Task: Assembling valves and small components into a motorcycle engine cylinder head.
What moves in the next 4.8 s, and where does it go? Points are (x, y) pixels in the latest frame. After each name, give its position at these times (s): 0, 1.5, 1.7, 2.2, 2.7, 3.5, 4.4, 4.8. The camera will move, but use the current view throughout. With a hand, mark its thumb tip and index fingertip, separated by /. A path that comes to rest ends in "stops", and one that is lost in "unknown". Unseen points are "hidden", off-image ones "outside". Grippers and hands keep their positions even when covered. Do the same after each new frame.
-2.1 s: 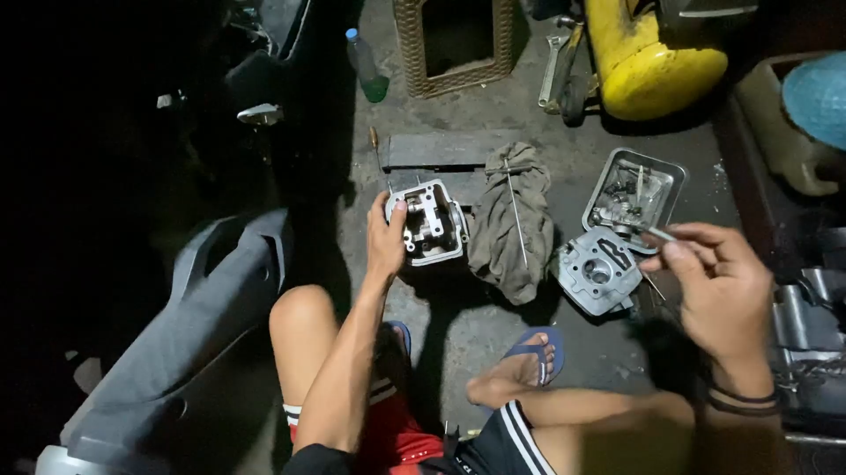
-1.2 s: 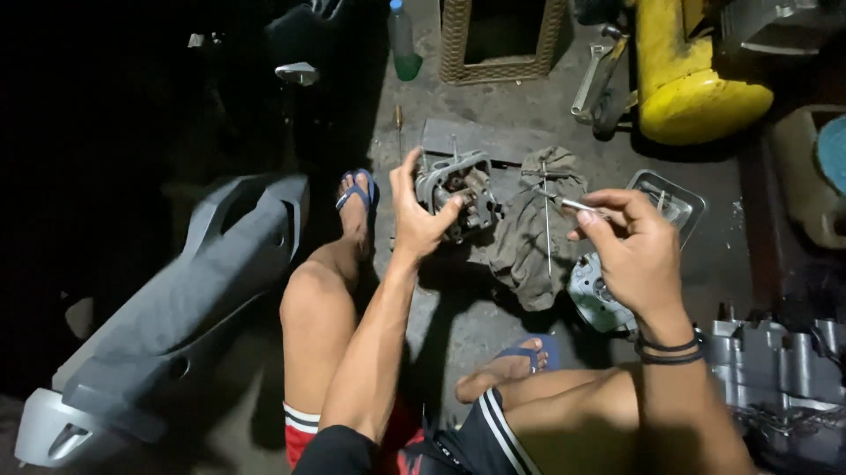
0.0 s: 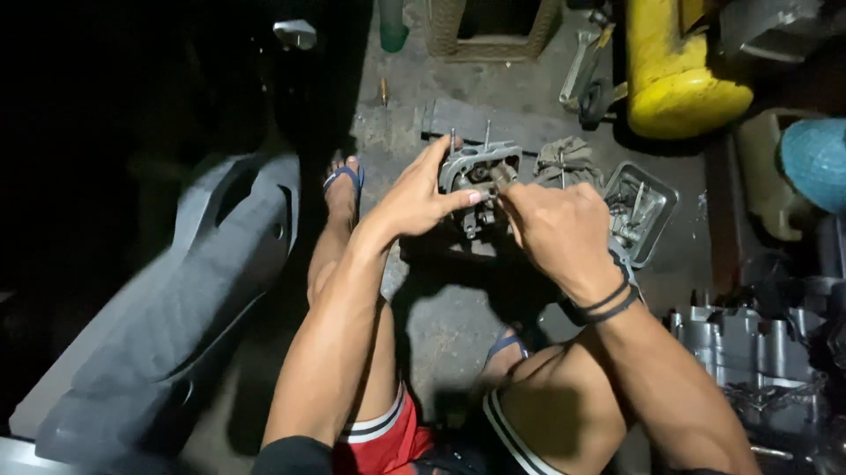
right hand: (511, 196)/(517, 206) (516, 205)/(517, 203) (513, 212)/(520, 211) (511, 205)/(524, 214) (511, 201)/(525, 201) (516, 206)/(521, 197) (514, 187)/(539, 209) (513, 188)/(539, 218)

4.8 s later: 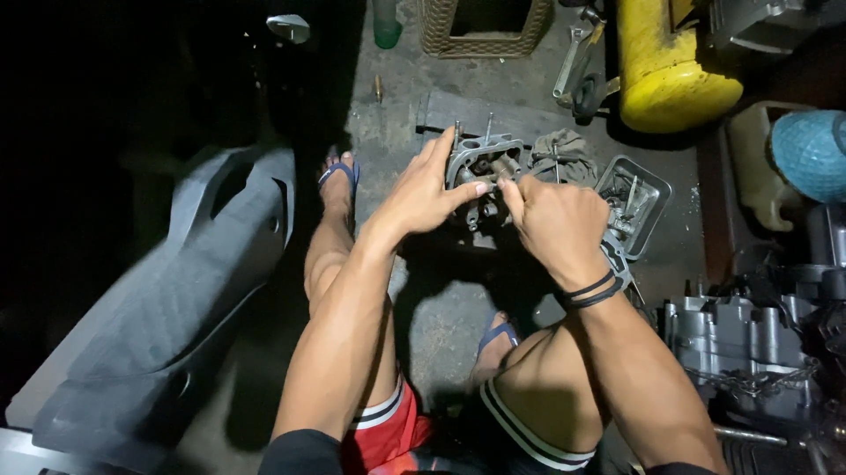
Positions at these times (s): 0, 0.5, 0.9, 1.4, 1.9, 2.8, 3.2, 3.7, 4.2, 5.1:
left hand: (481, 190)/(453, 129) (480, 186)/(448, 129) (481, 178)/(443, 126) (479, 167)/(438, 124) (478, 164)/(437, 124) (478, 166)/(438, 123) (481, 167)/(441, 122) stops
right hand: (511, 180)/(537, 211) (506, 202)/(520, 208) (500, 196)/(510, 198) (520, 194)/(522, 203) (512, 190)/(522, 199) (511, 193)/(522, 201) (509, 196)/(519, 204) (506, 181)/(520, 194) (507, 186)/(522, 204) (510, 184)/(522, 204)

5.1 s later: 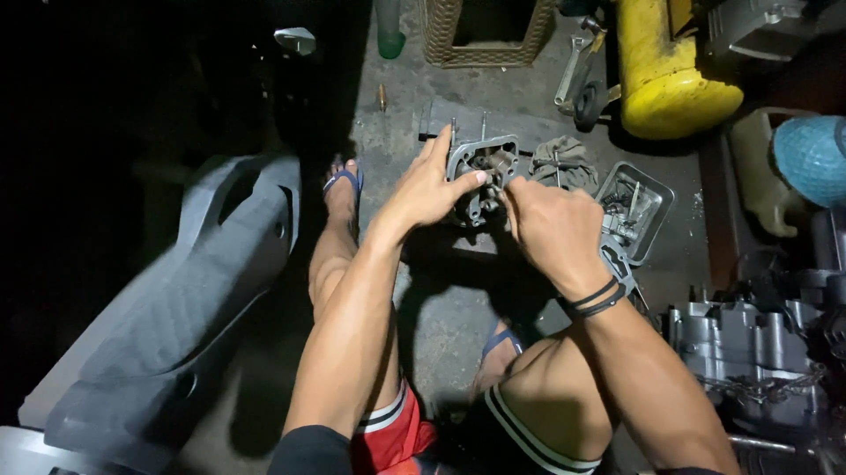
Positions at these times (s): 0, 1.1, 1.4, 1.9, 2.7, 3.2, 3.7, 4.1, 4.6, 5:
right hand: (512, 187)/(523, 207) (508, 190)/(521, 206) (510, 194)/(521, 210) (510, 204)/(519, 214) (503, 196)/(515, 200) (508, 193)/(516, 205) (515, 197)/(515, 205) (513, 202)/(517, 213) (509, 189)/(513, 201) (507, 197)/(515, 201)

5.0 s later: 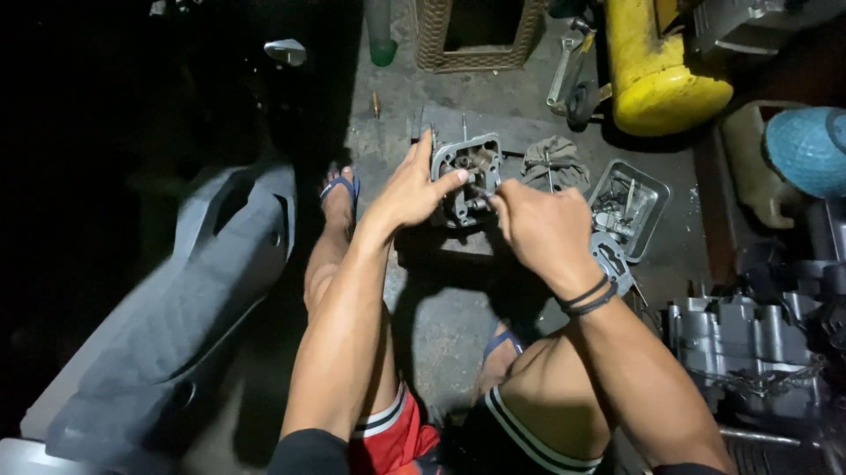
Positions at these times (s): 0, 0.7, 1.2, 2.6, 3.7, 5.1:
cylinder head with rocker arms and studs: (465, 179) (445, 170) (444, 169) (443, 170) (449, 165) (455, 167)
slim metal hand tool: (485, 194) (486, 199) (476, 186) (461, 190) (481, 190) (482, 206)
left hand: (466, 175)/(428, 133) (424, 145)/(398, 150) (423, 143)/(400, 152) (420, 146)/(395, 153) (455, 147)/(404, 134) (461, 155)/(407, 129)
right hand: (500, 196)/(509, 200) (501, 205)/(505, 200) (494, 191)/(493, 198) (470, 191)/(478, 211) (494, 189)/(503, 202) (490, 218)/(496, 217)

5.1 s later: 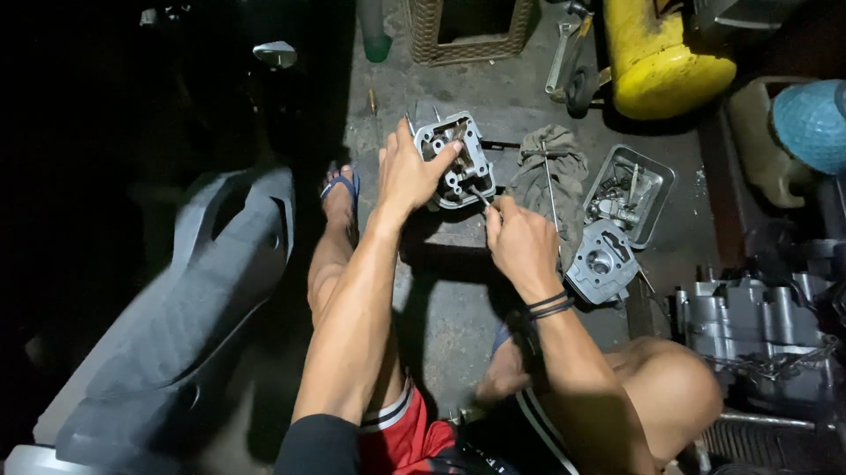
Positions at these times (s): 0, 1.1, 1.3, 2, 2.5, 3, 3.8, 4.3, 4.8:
left hand: (458, 149)/(404, 125) (456, 148)/(402, 142) (454, 146)/(403, 146) (458, 148)/(400, 141) (459, 147)/(399, 140) (460, 151)/(401, 138) (459, 151)/(402, 143) (453, 150)/(403, 152) (455, 147)/(403, 152)
right hand: (491, 210)/(498, 210) (477, 193)/(483, 192) stops

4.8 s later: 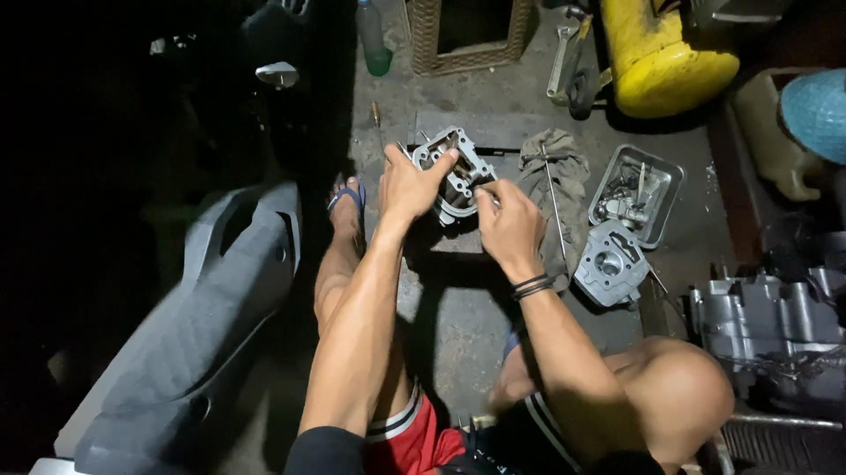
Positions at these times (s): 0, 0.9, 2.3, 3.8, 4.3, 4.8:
slim metal hand tool: (486, 195) (488, 192) (483, 193) (532, 187) (540, 180) (515, 199)
left hand: (454, 155)/(405, 161) (455, 156)/(405, 161) (457, 158)/(407, 156) (443, 150)/(424, 135) (530, 316)/(521, 298) (591, 363)/(622, 360)
right hand: (480, 195)/(484, 192) (481, 194)/(484, 192) (485, 199)/(490, 197) (530, 190)/(536, 180) (531, 184)/(540, 173) (516, 204)/(514, 193)

